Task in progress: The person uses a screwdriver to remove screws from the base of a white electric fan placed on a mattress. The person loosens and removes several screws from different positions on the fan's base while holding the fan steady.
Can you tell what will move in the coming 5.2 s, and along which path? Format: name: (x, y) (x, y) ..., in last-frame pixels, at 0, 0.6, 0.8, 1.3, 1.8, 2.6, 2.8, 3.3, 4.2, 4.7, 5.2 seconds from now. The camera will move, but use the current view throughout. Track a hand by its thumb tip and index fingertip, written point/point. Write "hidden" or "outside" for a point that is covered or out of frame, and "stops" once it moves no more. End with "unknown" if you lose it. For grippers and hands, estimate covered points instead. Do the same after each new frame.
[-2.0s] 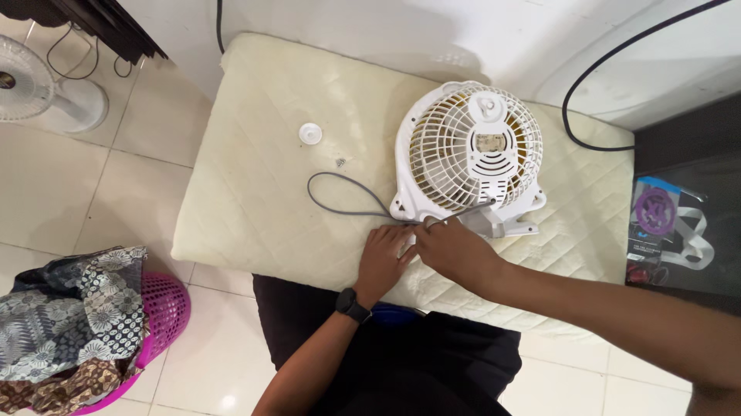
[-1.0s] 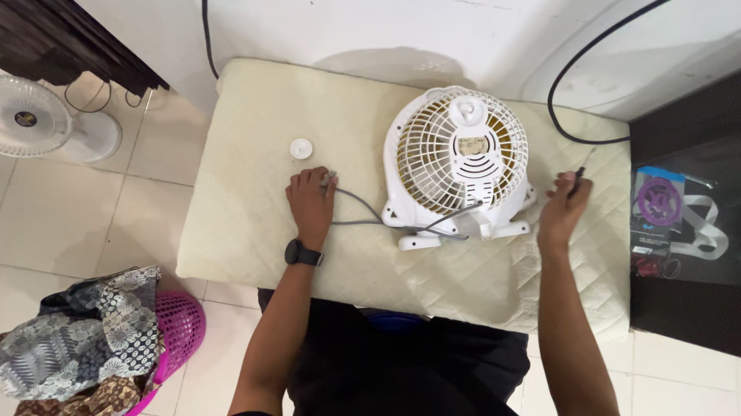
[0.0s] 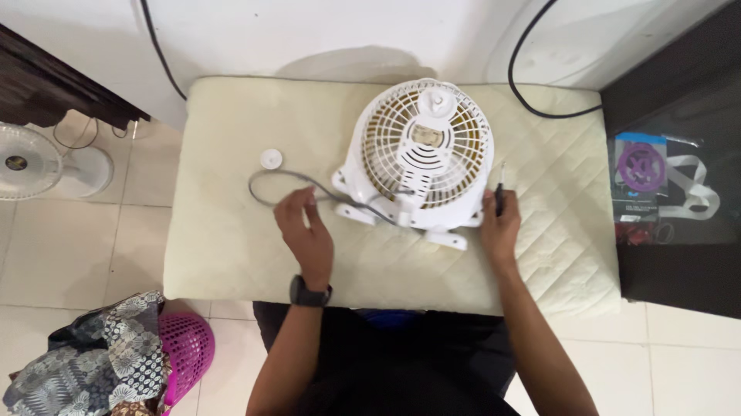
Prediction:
black-handled screwdriver: (499, 193) (477, 223) (469, 231) (472, 229) (474, 225) (468, 217) (468, 217) (468, 218) (496, 229) (496, 230) (517, 229)
left hand: (311, 202)/(312, 191) (448, 226)/(455, 216) (454, 226)/(456, 215) (456, 229)/(452, 214) (443, 228)/(439, 214) (442, 228)/(440, 214) (442, 228)/(441, 214) (442, 230)/(441, 215) (447, 239)/(452, 224) (449, 241)/(451, 223) (449, 240)/(446, 221)
right hand: (491, 193)/(490, 202) (466, 220)/(466, 221) (455, 231)/(457, 230) (460, 230)/(458, 225) (462, 226)/(462, 226) (456, 223)/(457, 229) (454, 221)/(456, 228) (456, 223)/(457, 226) (494, 234)/(497, 225) (498, 231)/(510, 219) (501, 227)/(507, 216)

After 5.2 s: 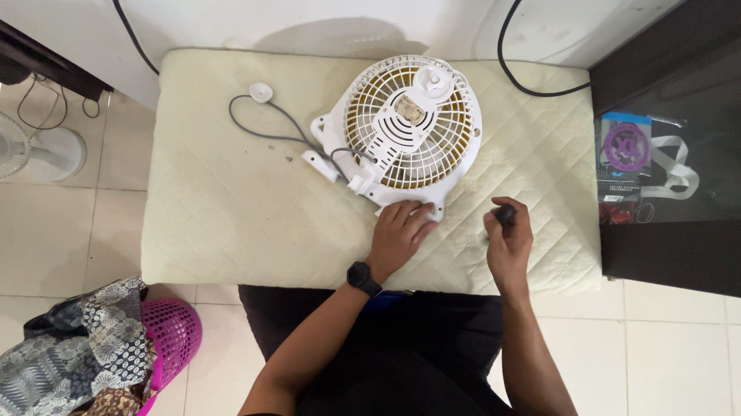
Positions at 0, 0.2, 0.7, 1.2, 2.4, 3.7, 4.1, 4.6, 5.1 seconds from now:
black-handled screwdriver: (505, 215) (476, 219) (445, 213) (478, 219) (455, 208) (490, 219) (478, 208) (473, 206) (472, 207)
right hand: (488, 213)/(495, 201) (465, 218)/(469, 214) (440, 212)/(444, 200) (458, 214)/(459, 212) (436, 205)/(444, 203) (498, 214)/(508, 205) (480, 206)/(491, 198) (473, 204)/(483, 194) (472, 206)/(481, 195)

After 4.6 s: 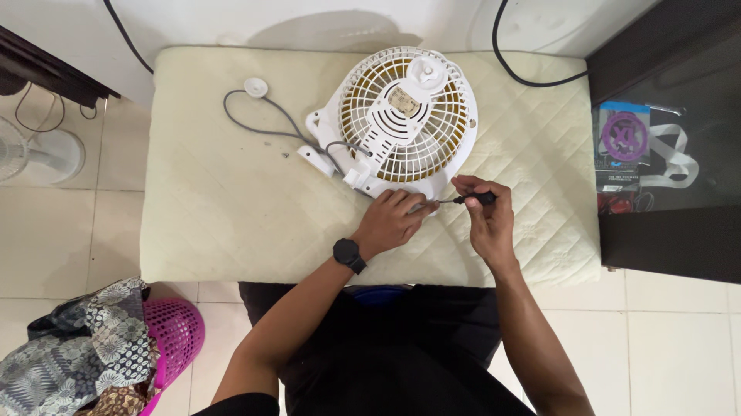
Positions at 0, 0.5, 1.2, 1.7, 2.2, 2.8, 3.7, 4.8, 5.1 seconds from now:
black-handled screwdriver: (468, 199) (467, 200) (463, 199) (456, 196) (456, 198) (459, 204) (452, 209) (455, 204) (450, 198)
left hand: (419, 220)/(438, 204) (419, 220)/(437, 204) (420, 219)/(437, 203) (419, 219)/(436, 203) (420, 218)/(434, 205) (422, 218)/(433, 205) (439, 211)/(439, 206) stops
right hand: (468, 197)/(477, 187) (467, 199)/(476, 188) (461, 197)/(470, 187) (458, 197)/(462, 174) (457, 196)/(462, 181) (448, 203)/(477, 200) (453, 202)/(445, 183) (433, 211)/(466, 203) (462, 205)/(450, 185)

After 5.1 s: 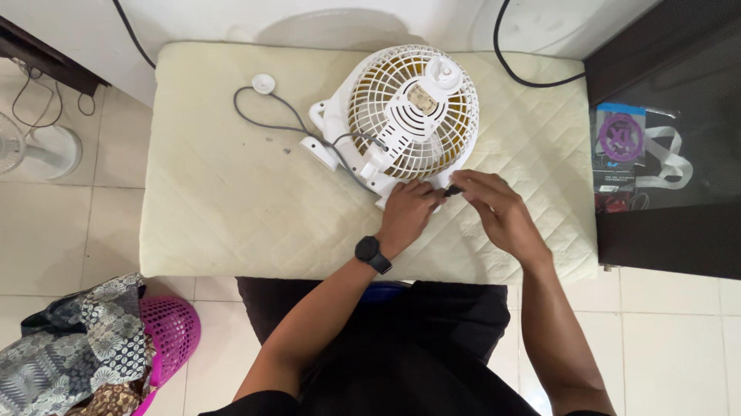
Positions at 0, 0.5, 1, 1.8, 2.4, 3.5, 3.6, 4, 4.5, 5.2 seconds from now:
white and yellow electric fan: (401, 122) (397, 122) (399, 120) (398, 118) (406, 118) (458, 96) (460, 92) (455, 89) (461, 92) (458, 99)
black-handled screwdriver: (453, 191) (459, 190) (448, 192) (449, 187) (449, 190) (425, 196) (420, 191) (428, 185) (413, 181) (407, 187)
left hand: (439, 205)/(443, 199) (435, 200)/(442, 178) (433, 199)/(441, 179) (423, 203)/(429, 186) (412, 210)/(378, 183) (392, 168)/(378, 125) (389, 154)/(380, 113) (380, 144)/(377, 112) (379, 152)/(379, 115) (374, 158)/(374, 125)
right hand: (465, 198)/(454, 178) (455, 192)/(472, 179) (443, 204)/(443, 184) (453, 198)/(452, 184) (459, 193)/(470, 192) (437, 211)/(435, 205) (433, 205)/(431, 200) (418, 186)/(417, 183) (416, 194)/(412, 180) (405, 186)/(404, 177)

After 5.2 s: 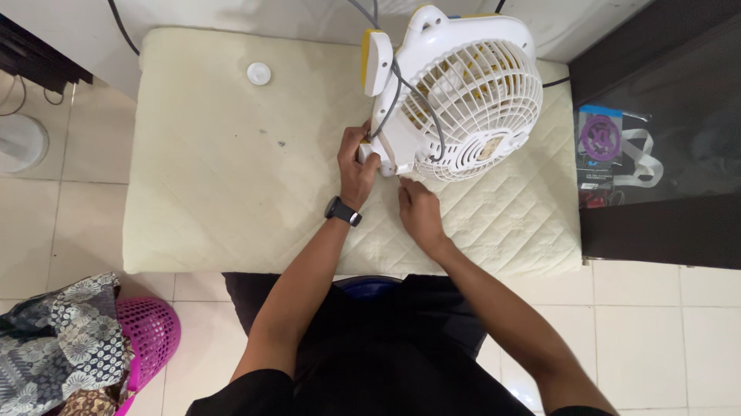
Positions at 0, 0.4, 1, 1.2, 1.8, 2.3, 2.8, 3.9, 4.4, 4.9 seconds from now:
white and yellow electric fan: (459, 102) (468, 115) (462, 107) (467, 106) (484, 124) (484, 114) (476, 109) (474, 101) stops
left hand: (372, 158)/(373, 125) (382, 159)/(376, 125) (384, 165)/(360, 148) (388, 162)/(366, 151) (393, 161)/(371, 144) (395, 159)/(371, 144) (394, 158)/(371, 145) (393, 157)/(368, 146) stops
right hand: (401, 187)/(401, 178) (408, 189)/(403, 192) (403, 183)/(398, 182) (400, 184)/(394, 182) (407, 202)/(403, 186) (408, 189)/(408, 175) (406, 190)/(407, 176) (404, 175)/(400, 174) stops

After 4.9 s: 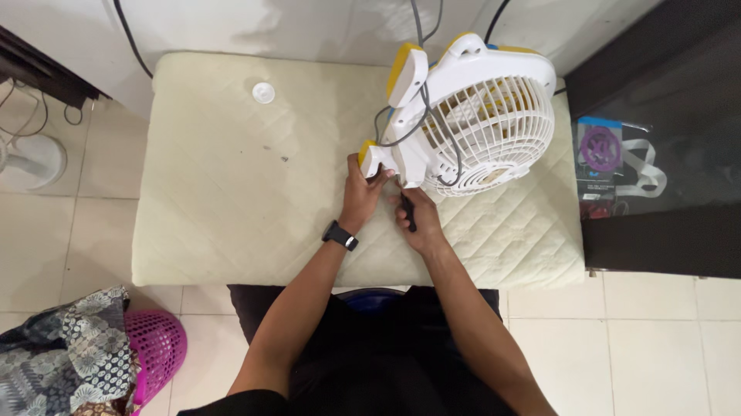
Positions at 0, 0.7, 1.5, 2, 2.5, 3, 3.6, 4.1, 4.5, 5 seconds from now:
white and yellow electric fan: (469, 119) (466, 117) (462, 109) (467, 121) (468, 118) (464, 105) (463, 98) (445, 79) (443, 82) (438, 81)
black-handled screwdriver: (406, 206) (414, 213) (407, 204) (405, 191) (406, 196) (408, 186) (412, 181) (410, 180) (407, 176) (406, 171)
right hand: (408, 192)/(400, 188) (411, 217)/(414, 203) (404, 205)/(406, 192) (411, 209)/(407, 192) (405, 196)/(405, 186) (410, 187)/(403, 184) (406, 183)/(403, 179) (409, 188)/(409, 173) stops

